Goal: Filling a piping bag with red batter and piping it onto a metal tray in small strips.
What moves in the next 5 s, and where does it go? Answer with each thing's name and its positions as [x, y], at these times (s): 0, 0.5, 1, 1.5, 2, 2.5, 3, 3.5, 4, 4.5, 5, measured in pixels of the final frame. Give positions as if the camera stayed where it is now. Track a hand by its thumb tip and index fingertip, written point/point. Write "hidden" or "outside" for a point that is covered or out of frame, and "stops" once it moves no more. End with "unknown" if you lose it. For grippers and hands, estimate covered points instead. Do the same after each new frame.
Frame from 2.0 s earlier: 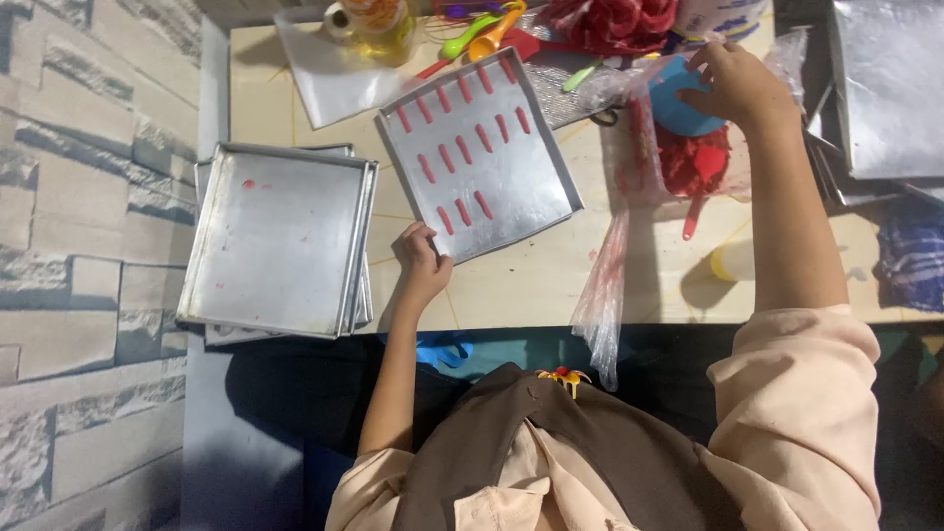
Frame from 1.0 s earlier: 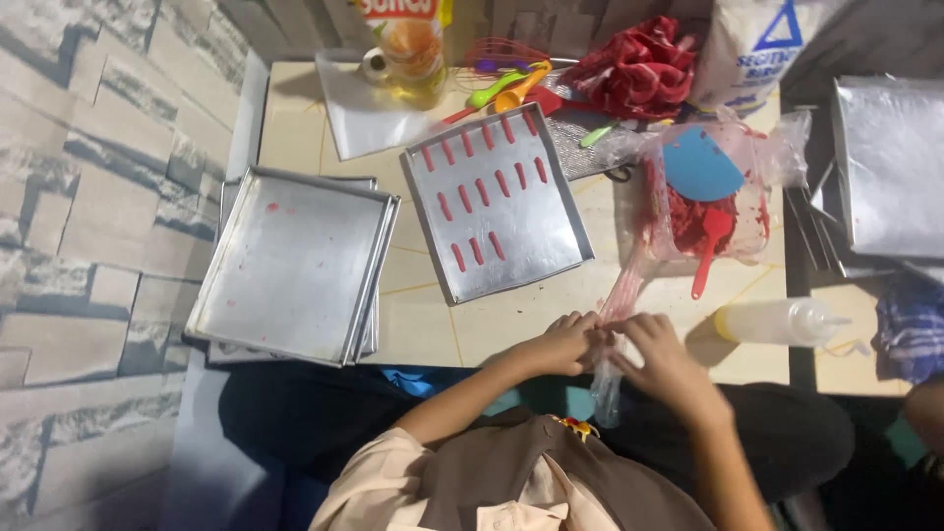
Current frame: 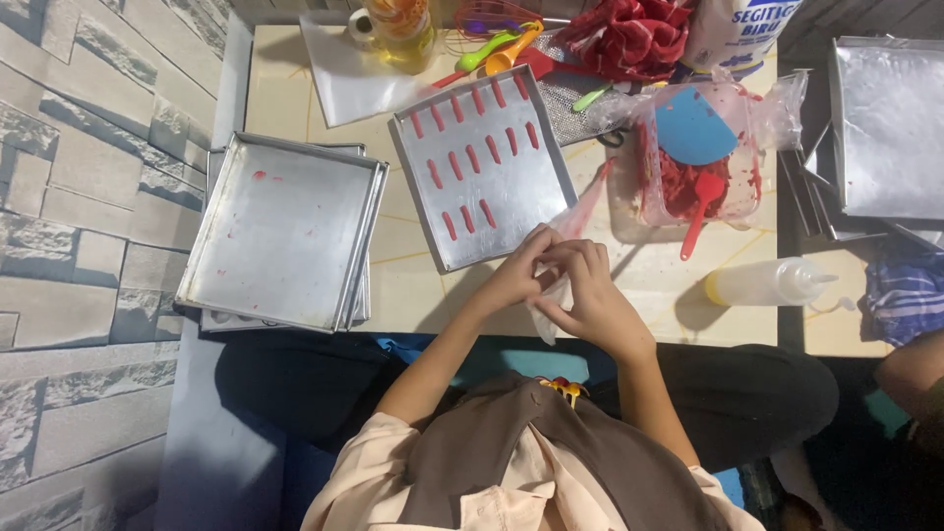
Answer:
clear plastic piping bag: [566, 243] [563, 252] [549, 260] [555, 255] [555, 245] [545, 243] [550, 251] [532, 249] [564, 221] [557, 185] [558, 185]
red spatula: [702, 209] [702, 209] [702, 209] [702, 209] [702, 209] [702, 209] [702, 209] [701, 195] [749, 162] [740, 161] [728, 159]
left hand: [561, 275]/[561, 257] [544, 261]/[546, 233] [522, 229]/[529, 228] [531, 249]/[533, 233] [544, 256]/[544, 235] [522, 211]/[525, 204] [523, 217]/[533, 211] [505, 220]/[508, 205] [569, 211]/[574, 194] [644, 186]/[655, 151] [656, 186]/[658, 135]
right hand: [527, 297]/[544, 262] [563, 277]/[565, 271] [578, 254]/[574, 235] [599, 239]/[587, 228] [595, 223]/[601, 216] [573, 232]/[577, 210] [575, 233]/[580, 204] [667, 254]/[669, 238] [812, 153]/[812, 149] [801, 140]/[805, 144] [763, 131]/[766, 126]

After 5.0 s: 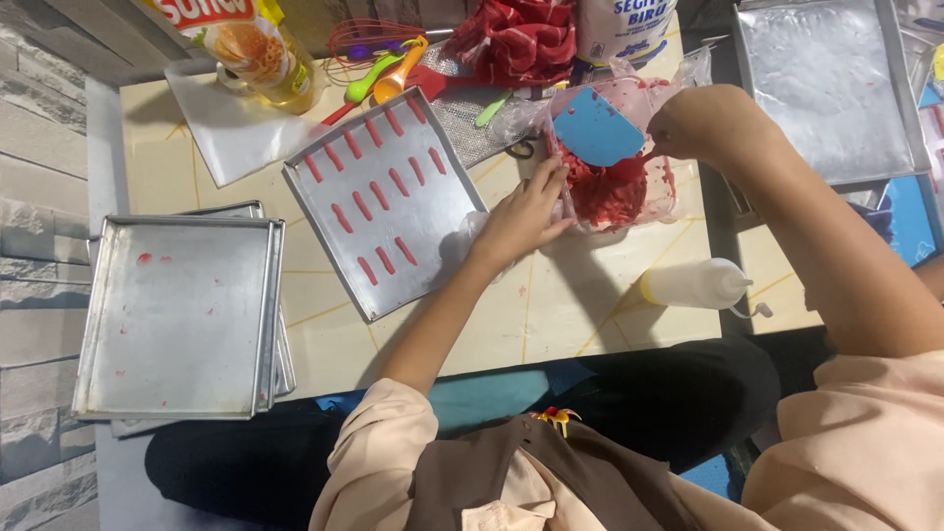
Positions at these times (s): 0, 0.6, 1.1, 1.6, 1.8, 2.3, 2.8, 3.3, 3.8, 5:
red spatula: [646, 159] [645, 149] [635, 158] [632, 170] [607, 197] [594, 207] [637, 198] [605, 212] [599, 217] [651, 134]
right hand: [664, 144]/[668, 137] [654, 147]/[677, 136] [646, 155]/[679, 146] [637, 169]/[660, 153] [634, 183]/[638, 189] [609, 232]/[607, 240] [694, 181]/[703, 186] [655, 224]/[646, 223] [666, 227]/[655, 235] [621, 167]/[631, 173]

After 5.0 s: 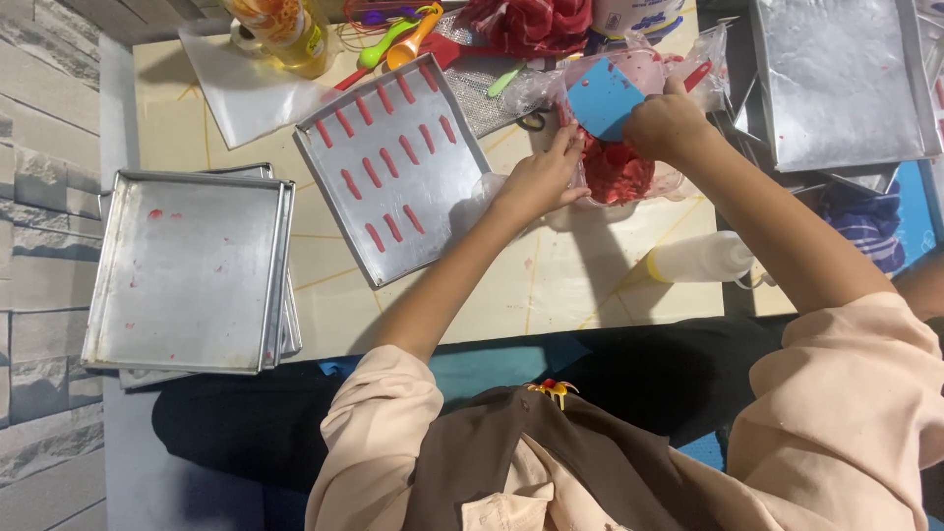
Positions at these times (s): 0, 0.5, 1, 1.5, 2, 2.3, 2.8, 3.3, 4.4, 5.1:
clear plastic piping bag: [481, 195] [484, 190] [484, 189] [486, 186] [490, 198] [505, 192] [483, 239] [497, 270] [504, 264] [508, 263]
red spatula: [671, 99] [673, 114] [684, 107] [662, 113] [686, 124] [663, 154] [564, 232] [528, 255] [514, 265] [527, 272]
left hand: [584, 188]/[575, 134] [581, 187]/[575, 136] [579, 185]/[569, 129] [579, 185]/[571, 127] [582, 181]/[571, 138] [510, 169]/[499, 107] [455, 203]/[466, 175] [444, 230]/[472, 220] [464, 224]/[478, 212] [441, 210]/[488, 211]
right hand: [639, 133]/[649, 139] [629, 153]/[638, 153] [636, 148]/[643, 148] [637, 136]/[641, 142] [664, 136]/[666, 135] [675, 164]/[667, 150] [585, 250]/[574, 233] [569, 277]/[532, 240] [558, 289]/[517, 249] [575, 275]/[525, 266]

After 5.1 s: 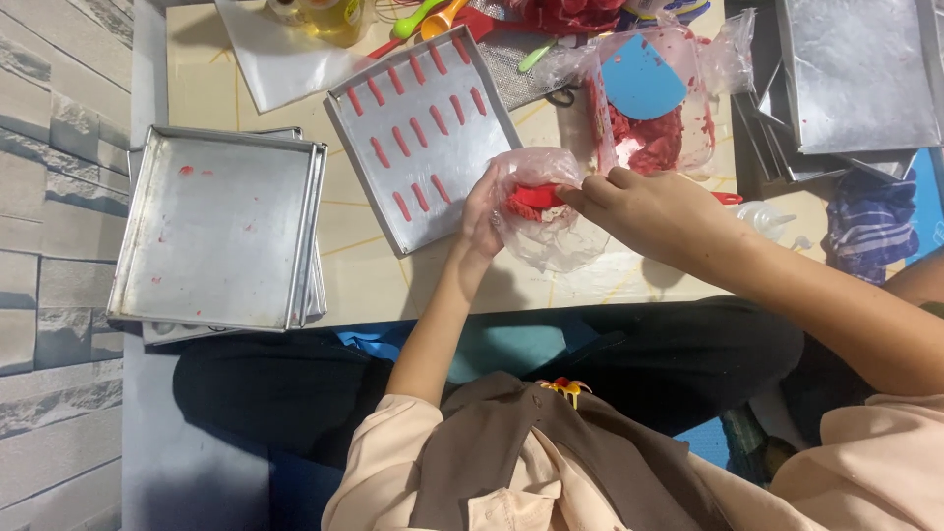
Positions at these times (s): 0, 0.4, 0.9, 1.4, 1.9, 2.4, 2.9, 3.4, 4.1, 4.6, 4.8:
clear plastic piping bag: [543, 211] [542, 211] [547, 205] [533, 199] [589, 192] [590, 196] [587, 197] [588, 196] [579, 199] [552, 182] [530, 176]
red spatula: [575, 196] [576, 194] [588, 193] [686, 115] [690, 109] [695, 92] [701, 82] [698, 91] [704, 80] [697, 122] [631, 174]
left hand: [481, 155]/[526, 160] [488, 157]/[520, 159] [496, 157]/[520, 157] [510, 155]/[522, 144] [598, 175]/[612, 134] [608, 181]/[621, 139] [613, 188]/[621, 142] [611, 188]/[618, 141] [609, 185]/[614, 147] [536, 130]/[561, 118] [493, 120]/[535, 126]
right hand: [621, 200]/[574, 190] [625, 198]/[579, 189] [649, 207]/[591, 193] [719, 123]/[699, 110] [722, 101]/[731, 106] [694, 97]/[699, 103] [691, 90]/[681, 93] [691, 117]/[673, 121] [678, 104]/[665, 114] [721, 140]/[711, 131] [657, 194]/[648, 184]

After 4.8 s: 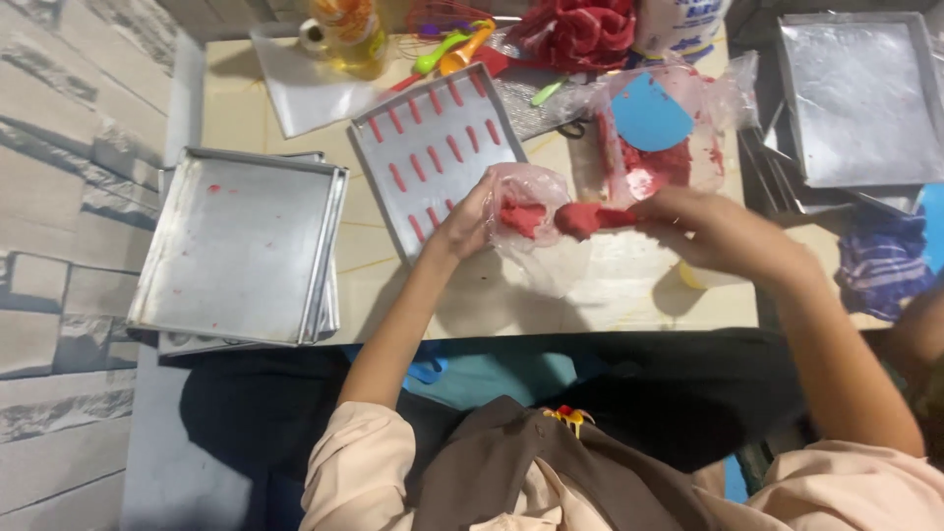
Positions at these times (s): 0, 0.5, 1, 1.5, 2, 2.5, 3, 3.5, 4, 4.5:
clear plastic piping bag: [531, 221] [478, 188] [462, 188] [480, 202] [494, 198] [485, 191] [497, 185] [496, 195] [479, 196] [493, 195]
red spatula: [625, 217] [492, 186] [472, 178] [504, 180] [529, 166] [557, 143] [521, 188] [526, 190] [563, 178] [514, 191]
left hand: [495, 170]/[534, 176] [428, 138]/[465, 142] [406, 142]/[439, 143] [424, 155]/[456, 157] [438, 162]/[466, 155] [438, 193]/[460, 145] [441, 158]/[463, 145] [457, 210]/[444, 158] [473, 212]/[436, 166] [445, 176]/[474, 158]
right hand: [651, 234]/[642, 225] [520, 208]/[505, 195] [514, 198]/[466, 165] [545, 179]/[495, 169] [568, 183]/[521, 145] [601, 164]/[551, 117] [586, 217]/[528, 178] [579, 216]/[537, 183] [617, 207]/[565, 171] [572, 219]/[521, 176]

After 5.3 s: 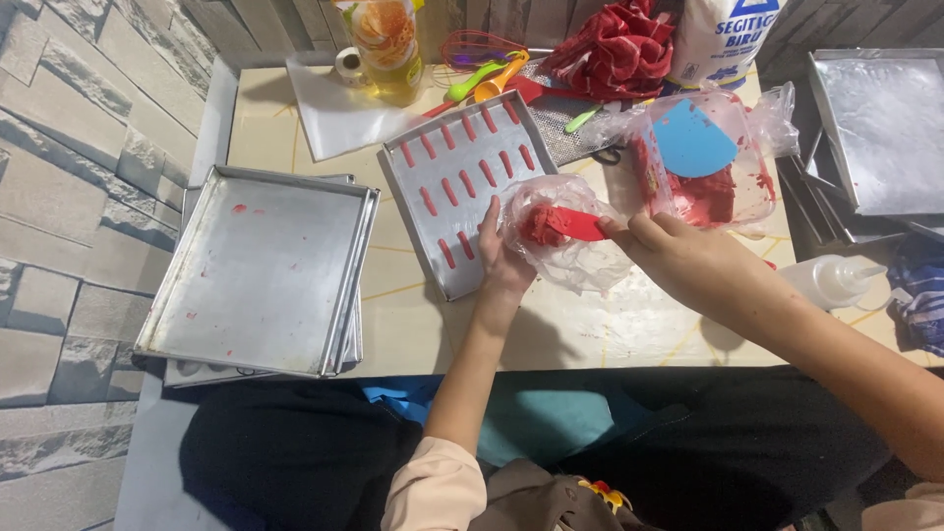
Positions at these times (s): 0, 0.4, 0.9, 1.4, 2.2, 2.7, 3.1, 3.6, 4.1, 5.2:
clear plastic piping bag: [558, 230] [558, 235] [548, 234] [534, 245] [557, 254] [551, 246] [559, 227] [579, 193] [585, 166] [673, 142]
red spatula: [602, 229] [601, 234] [617, 234] [734, 198] [807, 258] stops
left hand: [531, 244]/[497, 195] [482, 200]/[516, 199] [507, 226]/[499, 193] [499, 252]/[486, 204] [504, 208]/[533, 202] [510, 226]/[516, 205] [502, 181]/[503, 154] [479, 166]/[474, 127] [589, 247]/[583, 203] [576, 285]/[587, 248]
right hand: [660, 235]/[610, 215] [664, 239]/[624, 228] [680, 270]/[629, 223] [746, 231]/[719, 205] [586, 236]/[572, 217] [578, 229]/[570, 196] [609, 209]/[594, 174] [647, 151]/[644, 90] [675, 138]/[651, 84] [691, 80]/[732, 94]

